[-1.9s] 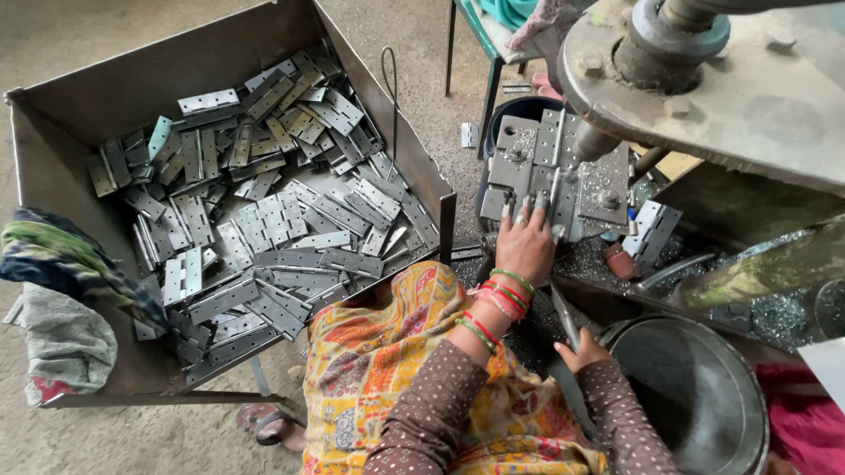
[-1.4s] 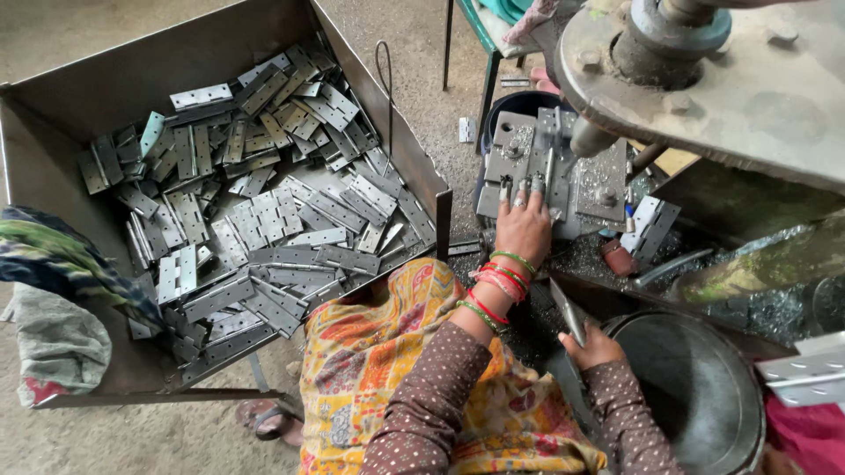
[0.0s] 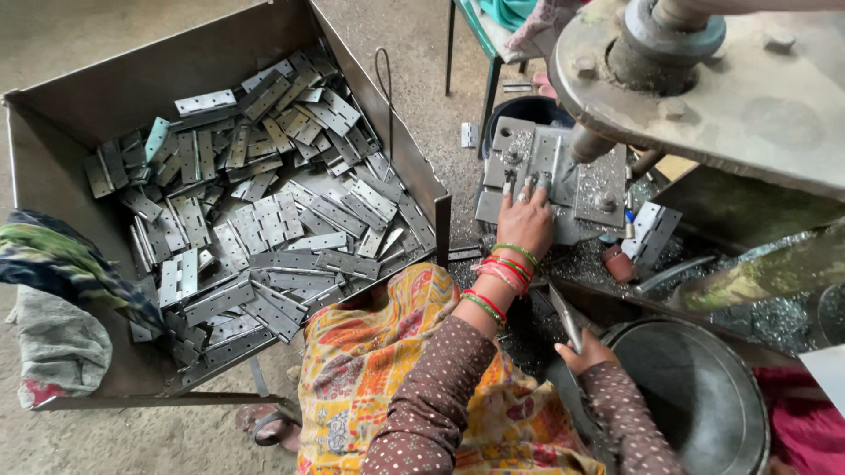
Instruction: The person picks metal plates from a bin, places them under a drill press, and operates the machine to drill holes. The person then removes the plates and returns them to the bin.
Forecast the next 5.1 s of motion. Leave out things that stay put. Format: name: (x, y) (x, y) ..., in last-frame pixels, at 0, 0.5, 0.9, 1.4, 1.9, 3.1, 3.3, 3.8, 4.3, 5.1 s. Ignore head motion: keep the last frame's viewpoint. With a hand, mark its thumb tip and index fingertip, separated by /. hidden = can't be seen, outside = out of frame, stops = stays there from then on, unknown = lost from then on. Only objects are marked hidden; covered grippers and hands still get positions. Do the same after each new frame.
steel drill press lever: (568, 323) (561, 321) (576, 303) (577, 320) (578, 321) (563, 317) (577, 310) (578, 315) (566, 322) (583, 314)
steel hinge plate: (553, 166) (555, 147) (551, 200) (563, 229) hidden (546, 188) (547, 180) (550, 188) (555, 167) (541, 182)
left hand: (545, 216)/(543, 215) (543, 192)/(544, 189) (545, 253)/(544, 240) (572, 245)/(574, 233) (522, 248)/(515, 242) (546, 224)/(537, 212) (547, 216)/(541, 211) (542, 225)/(540, 214) (544, 221)/(542, 216) (336, 362)/(329, 345)
right hand: (554, 342)/(576, 335) (551, 345)/(571, 345) (589, 304)/(610, 296) (593, 308)/(610, 306) (591, 319)/(605, 315) (556, 333)/(582, 328) (568, 332)/(593, 329) (568, 332)/(594, 331) (560, 340)/(583, 337) (560, 357)/(588, 339)

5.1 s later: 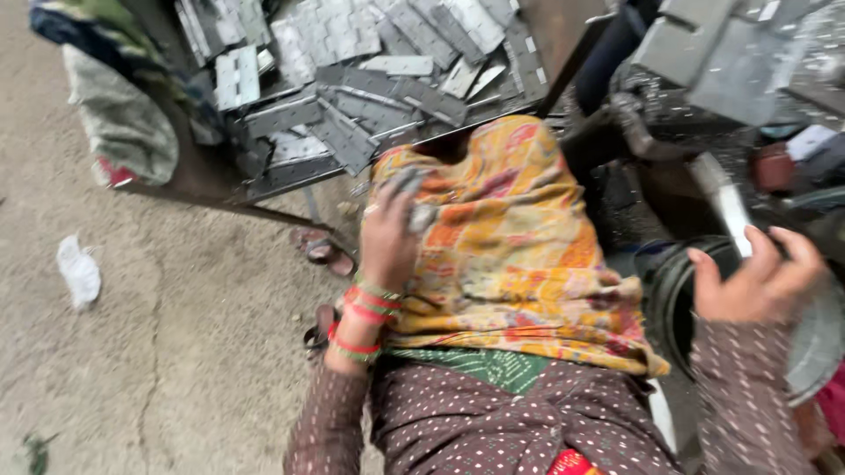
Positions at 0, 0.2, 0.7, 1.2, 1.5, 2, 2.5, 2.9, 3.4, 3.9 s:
yellow patchwork cloth: (499, 251) (455, 249) (468, 245) (610, 256) (648, 279) (474, 430) (462, 290) (434, 233) stops
steel hinge plate: (281, 116) (281, 116) (281, 116) (281, 116) (281, 116) (281, 116) (281, 116) (281, 116) (304, 116) (293, 113)
left hand: (422, 213)/(418, 193) (324, 285)/(311, 268) (354, 240)/(346, 214) (353, 239)/(355, 190) (279, 230)/(300, 189) outside/(165, 462) (184, 400)/(171, 403) (314, 215)/(303, 187) (293, 131)/(297, 108) (289, 117)/(294, 95)
right hand: (687, 260)/(740, 248) (513, 350)/(515, 300) (575, 252)/(580, 235) (685, 246)/(706, 206) (693, 312)/(719, 267) (703, 460)/(677, 388) (390, 373)/(362, 334) (419, 324)/(406, 319) (432, 244)/(416, 248) (424, 254)/(410, 259)

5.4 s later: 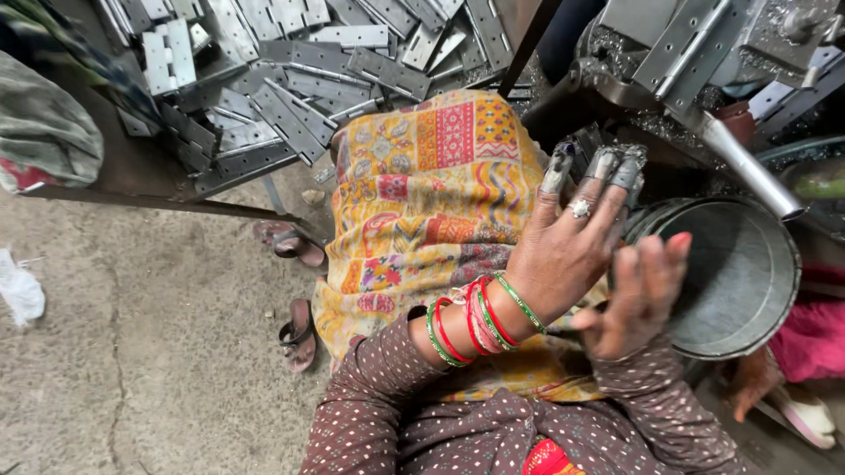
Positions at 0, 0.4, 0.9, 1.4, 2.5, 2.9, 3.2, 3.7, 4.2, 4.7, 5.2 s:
steel drill press lever: (753, 172) (753, 172) (753, 172) (753, 172) (753, 172) (753, 172) (753, 172) (753, 172) (699, 173) (621, 220) (623, 217)
steel hinge plate: (695, 50) (695, 50) (695, 50) (695, 50) (695, 50) (695, 50) (695, 50) (695, 50) (700, 54) (709, 25) outside
left hand: (609, 247)/(615, 194) (570, 261)/(585, 215) (550, 233)/(565, 195) (563, 214)/(581, 177) (500, 157)/(502, 120) (514, 158)/(516, 126) (518, 160)/(520, 131) (484, 193)/(480, 156) (672, 109)/(668, 75) (672, 99)/(669, 72) (672, 72)/(671, 41)
right hand: (572, 323)/(613, 260) (484, 360)/(481, 278) (440, 339)/(438, 266) (454, 298)/(457, 264) (428, 352)/(432, 330) (491, 238)/(493, 232) (454, 254)/(461, 237) (588, 187)/(604, 182) (679, 200)/(710, 200) (613, 240)/(635, 234) (617, 239)/(643, 230)

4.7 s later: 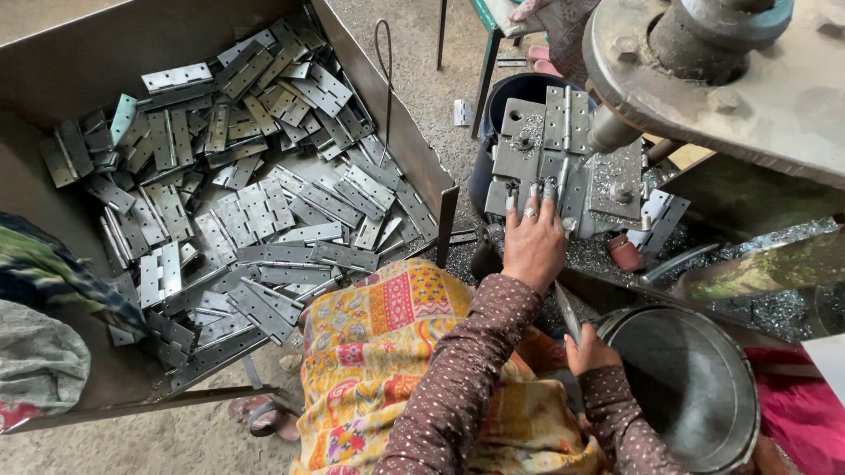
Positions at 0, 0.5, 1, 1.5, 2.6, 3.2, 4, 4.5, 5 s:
steel drill press lever: (569, 317) (571, 313) (588, 305) (589, 304) (591, 312) (583, 304) (587, 305) (576, 324) (571, 315)
steel hinge plate: (560, 185) (557, 161) (563, 160) (566, 146) (571, 235) (557, 216) (561, 183) (564, 183) (568, 156)
left hand: (556, 231)/(549, 212) (554, 210)/(548, 188) (555, 209)/(551, 201) (552, 197)/(549, 196) (583, 265)/(584, 255) (568, 246)/(539, 217) (553, 223)/(549, 207) (554, 229)/(552, 216) (557, 218)/(555, 202)
right hand: (565, 336)/(584, 328) (570, 335)/(591, 322) (579, 332)/(600, 326) (578, 333)/(602, 325) (599, 307)/(620, 294) (594, 316)/(614, 300) (579, 333)/(598, 329) (570, 339)/(588, 332) (564, 339)/(584, 331)

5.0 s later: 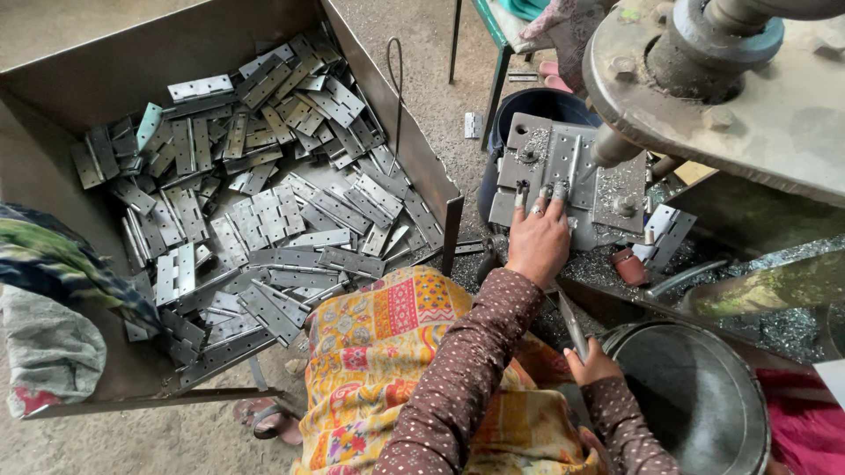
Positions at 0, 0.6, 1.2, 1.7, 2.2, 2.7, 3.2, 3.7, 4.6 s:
steel drill press lever: (573, 327) (578, 326) (576, 331) (574, 322) (571, 311) (572, 302) (583, 317) (585, 327) (603, 357)
steel hinge plate: (572, 168) (570, 150) (578, 156) hidden hidden hidden (562, 161) stops
steel hinge plate: (273, 310) (273, 310) (273, 310) (273, 310) (256, 299) (259, 290) (448, 203) (530, 222) (597, 328)
left hand: (560, 228)/(558, 213) (559, 206)/(557, 200) (566, 208)/(560, 205) (335, 272)/(313, 264) (283, 289)/(270, 283) (280, 297)/(250, 288) (445, 234)/(445, 209) (498, 243)/(513, 218) (572, 344)/(571, 320)

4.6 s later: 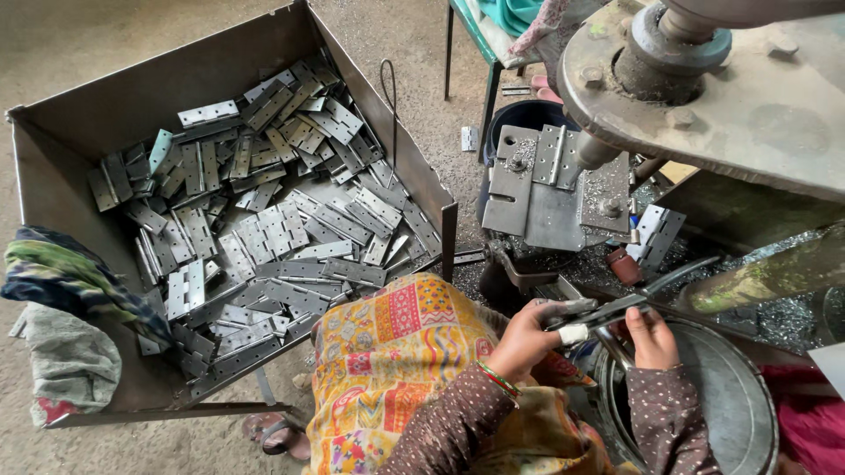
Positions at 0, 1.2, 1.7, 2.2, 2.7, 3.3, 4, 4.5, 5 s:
steel drill press lever: (609, 340) (584, 314) (571, 319) (563, 330) (569, 321) (568, 327) (568, 324) (564, 324) (575, 306)
steel hinge plate: (557, 157) (557, 157) (553, 141) (555, 149) (557, 129) hidden hidden hidden hidden
steel hinge plate: (601, 314) (554, 219) (551, 203) (550, 212) (553, 184) (550, 175) (557, 170) (553, 152) (550, 200)
left hand: (578, 329)/(575, 307) (550, 254)/(545, 237) (545, 240)/(541, 227) (547, 241)/(536, 223) (553, 222)/(548, 211) (548, 215)/(543, 206) (546, 216)/(544, 209) (542, 194)/(539, 196) (542, 254)/(539, 248)
right hand: (636, 310)/(625, 304) (574, 332)/(600, 327) (563, 341)/(588, 328) (558, 346)/(577, 338) (567, 340)/(588, 334) (567, 343)/(588, 337) (560, 342)/(578, 337) (561, 343)/(580, 338) (586, 316)/(607, 302)

